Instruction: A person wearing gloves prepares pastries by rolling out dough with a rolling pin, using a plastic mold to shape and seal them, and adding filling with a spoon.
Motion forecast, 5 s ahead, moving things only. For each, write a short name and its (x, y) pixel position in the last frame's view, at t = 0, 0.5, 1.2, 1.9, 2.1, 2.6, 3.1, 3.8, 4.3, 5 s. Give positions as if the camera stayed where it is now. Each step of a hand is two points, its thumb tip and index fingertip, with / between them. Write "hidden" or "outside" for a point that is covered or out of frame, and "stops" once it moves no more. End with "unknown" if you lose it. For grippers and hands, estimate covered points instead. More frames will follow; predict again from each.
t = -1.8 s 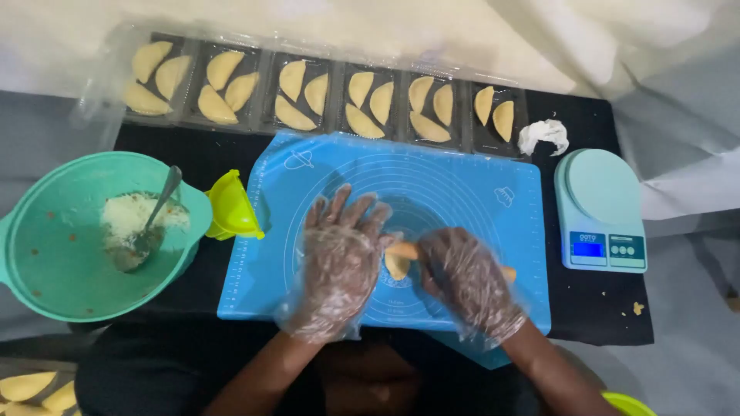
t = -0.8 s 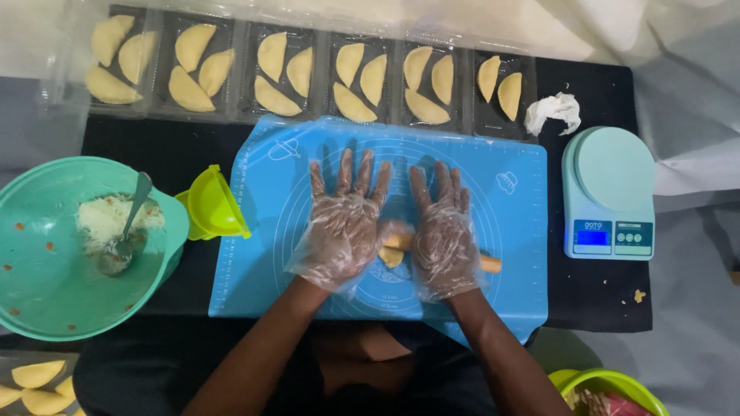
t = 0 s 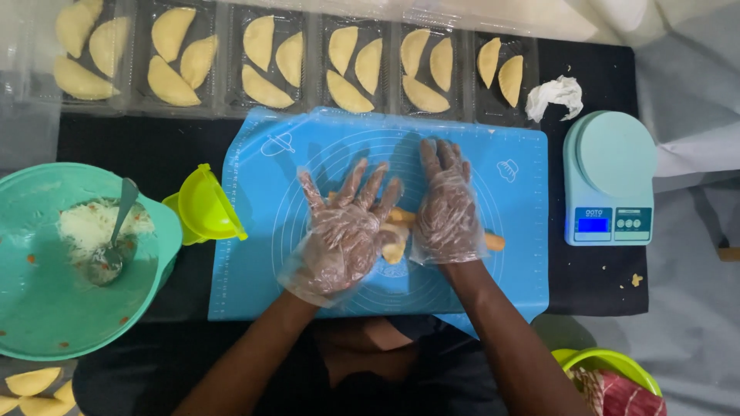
wooden rolling pin: (419, 222) (421, 218) (419, 212) (414, 245) (414, 254) (414, 256) (410, 266) (405, 290) (399, 306) (401, 316)
piece of pale dough: (394, 240) (394, 240) (393, 237) (394, 247) (394, 251) (393, 251) (391, 254) (390, 259) (388, 266) (414, 286)
left hand: (403, 239)/(401, 183) (387, 222)/(393, 176) (384, 210)/(384, 174) (385, 216)/(376, 170) (387, 229)/(380, 183) (402, 234)/(392, 170) (393, 225)/(390, 167) (389, 224)/(389, 169) (392, 225)/(385, 168) (421, 229)/(434, 195)
right hand: (428, 184)/(419, 135) (444, 183)/(430, 142) (419, 221)/(428, 201) (417, 231)/(424, 193) (409, 245)/(424, 207) (407, 253)/(420, 214) (406, 275)/(412, 234) (408, 304)/(397, 269) (415, 333)/(395, 302) (417, 368)/(426, 332)

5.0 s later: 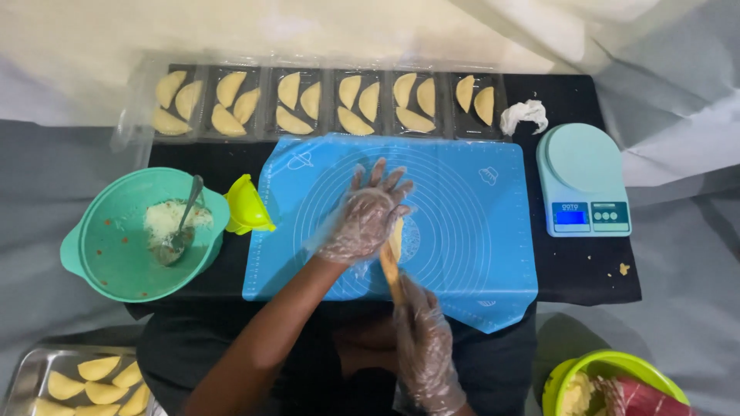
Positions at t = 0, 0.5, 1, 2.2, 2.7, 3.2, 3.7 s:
wooden rolling pin: (392, 272) (397, 263) (396, 262) (434, 264) (402, 275) (412, 279) (436, 274)
piece of pale dough: (395, 237) (392, 243) (393, 242) (420, 237) (417, 236) (413, 234) (409, 233)
left hand: (410, 211)/(414, 178) (403, 196)/(423, 173) (393, 172)/(414, 158) (432, 161)/(476, 160) (438, 221)/(444, 176) (474, 238)/(478, 185) (476, 319)/(474, 264)
right hand: (403, 306)/(408, 276) (398, 302)/(406, 278) (392, 306)/(400, 276) (427, 305)/(433, 278) (400, 312)/(409, 281) (403, 312)/(411, 308) (477, 319)/(466, 291)

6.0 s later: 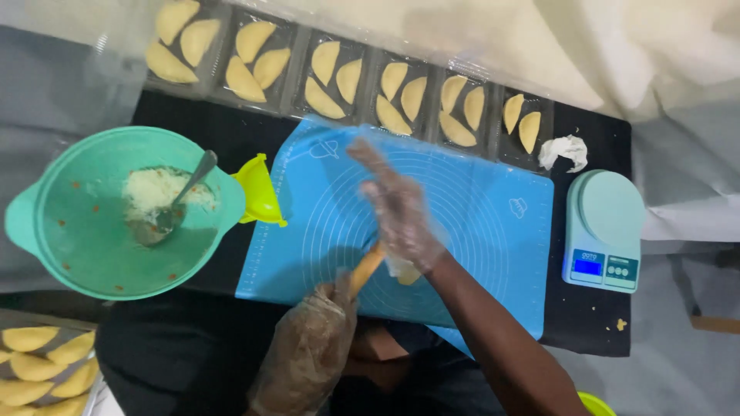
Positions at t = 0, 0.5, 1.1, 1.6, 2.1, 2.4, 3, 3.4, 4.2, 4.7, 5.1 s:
wooden rolling pin: (368, 266) (422, 285) (440, 257) (443, 237) (442, 225) (442, 223) (444, 232) (441, 247) (445, 225) (448, 221) (439, 252)
piece of pale dough: (405, 266) (430, 267) (435, 252) (437, 246) (434, 247) (432, 251) (436, 260) stops
left hand: (384, 353)/(349, 375) (428, 281)/(390, 282) (421, 209)/(414, 172) (418, 177)/(410, 132) (397, 159)/(418, 109) (392, 151)/(414, 99) (425, 186)/(442, 138) (422, 215)/(419, 175) (432, 172)/(413, 132) (435, 179)/(423, 131) (436, 214)/(434, 172)
right hand: (367, 188)/(364, 136) (463, 256)/(462, 254) (455, 235)/(462, 194) (463, 200)/(474, 170) (467, 193)/(469, 173) (482, 180)/(483, 169) (451, 234)/(457, 218) (446, 249)/(459, 220) (464, 209)/(491, 172) (459, 235)/(465, 223) (446, 270)/(446, 244)

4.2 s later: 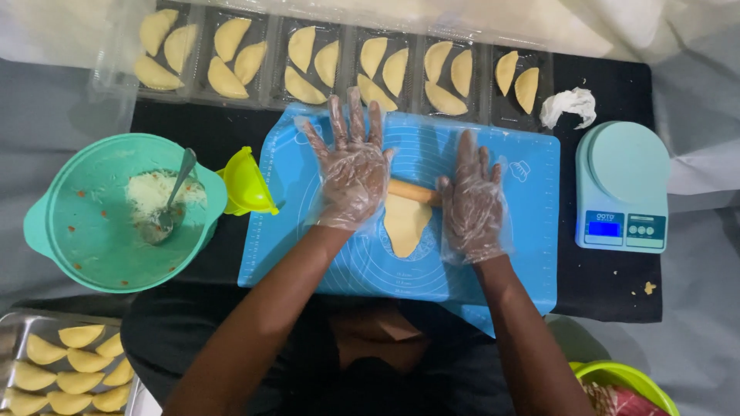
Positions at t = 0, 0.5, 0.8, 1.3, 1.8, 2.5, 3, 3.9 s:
wooden rolling pin: (423, 195) (425, 191) (420, 223) (404, 238) (389, 249) (369, 263) (407, 249) (378, 264)
left hand: (399, 141)/(377, 103) (401, 148)/(383, 99) (410, 184)/(404, 141) (379, 201)/(378, 164) (367, 228)/(362, 187) (336, 254)/(344, 208) (399, 203)/(381, 172) (362, 220)/(353, 179)
right hand: (444, 177)/(466, 134) (443, 205)/(450, 192) (433, 241)/(429, 215) (410, 255)/(414, 226) (408, 269)/(406, 254) (388, 314)/(385, 282) (441, 286)/(423, 258) (405, 310)/(396, 269)

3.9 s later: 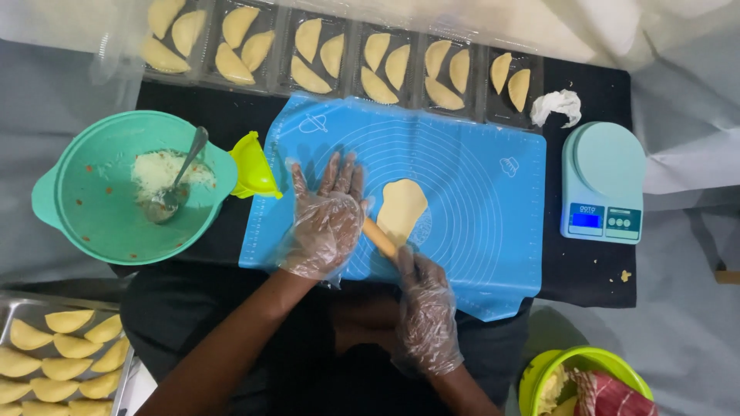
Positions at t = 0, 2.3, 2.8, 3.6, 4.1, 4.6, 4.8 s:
wooden rolling pin: (385, 244) (428, 283) (425, 281) (422, 278) (438, 279) (444, 279) (431, 268)
piece of pale dough: (401, 210) hidden (430, 198) (456, 233) (460, 231) (464, 229) (465, 228)
left hand: (370, 203)/(362, 163) (481, 216)/(486, 155) (492, 225)/(489, 168) (456, 205)/(448, 148) (490, 212)/(484, 154) (488, 206)/(483, 153) (459, 199)/(456, 146)
right hand: (410, 288)/(404, 247) (406, 318)/(394, 318) (415, 304)/(394, 310) (414, 298)/(405, 312) (435, 298)/(420, 312) (447, 309)/(418, 324) (433, 295)/(415, 308)

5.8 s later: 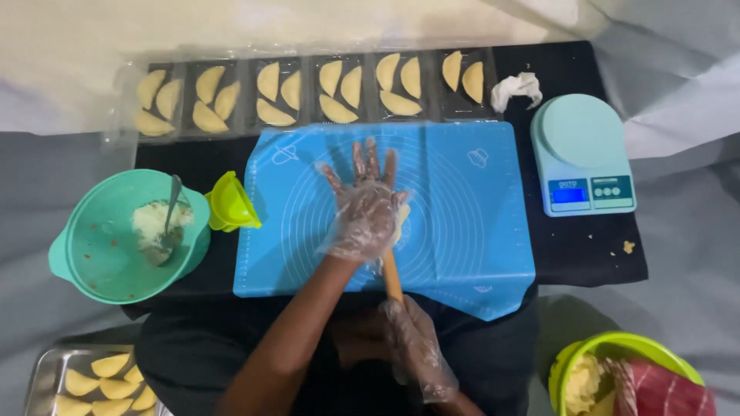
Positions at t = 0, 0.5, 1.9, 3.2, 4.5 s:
wooden rolling pin: (392, 277) (411, 274) (445, 277) (428, 293) (331, 269)
piece of pale dough: (400, 224) (376, 211) (383, 227) (383, 227) (341, 209)
left hand: (414, 197)/(396, 149) (465, 213)/(459, 161) (471, 294)/(472, 273) (482, 272)/(491, 217) (319, 285)/(342, 298)
right hand: (393, 302)/(384, 312) (403, 298)/(399, 296) (442, 349)/(433, 335) (419, 331)/(411, 320) (316, 224)/(308, 187)

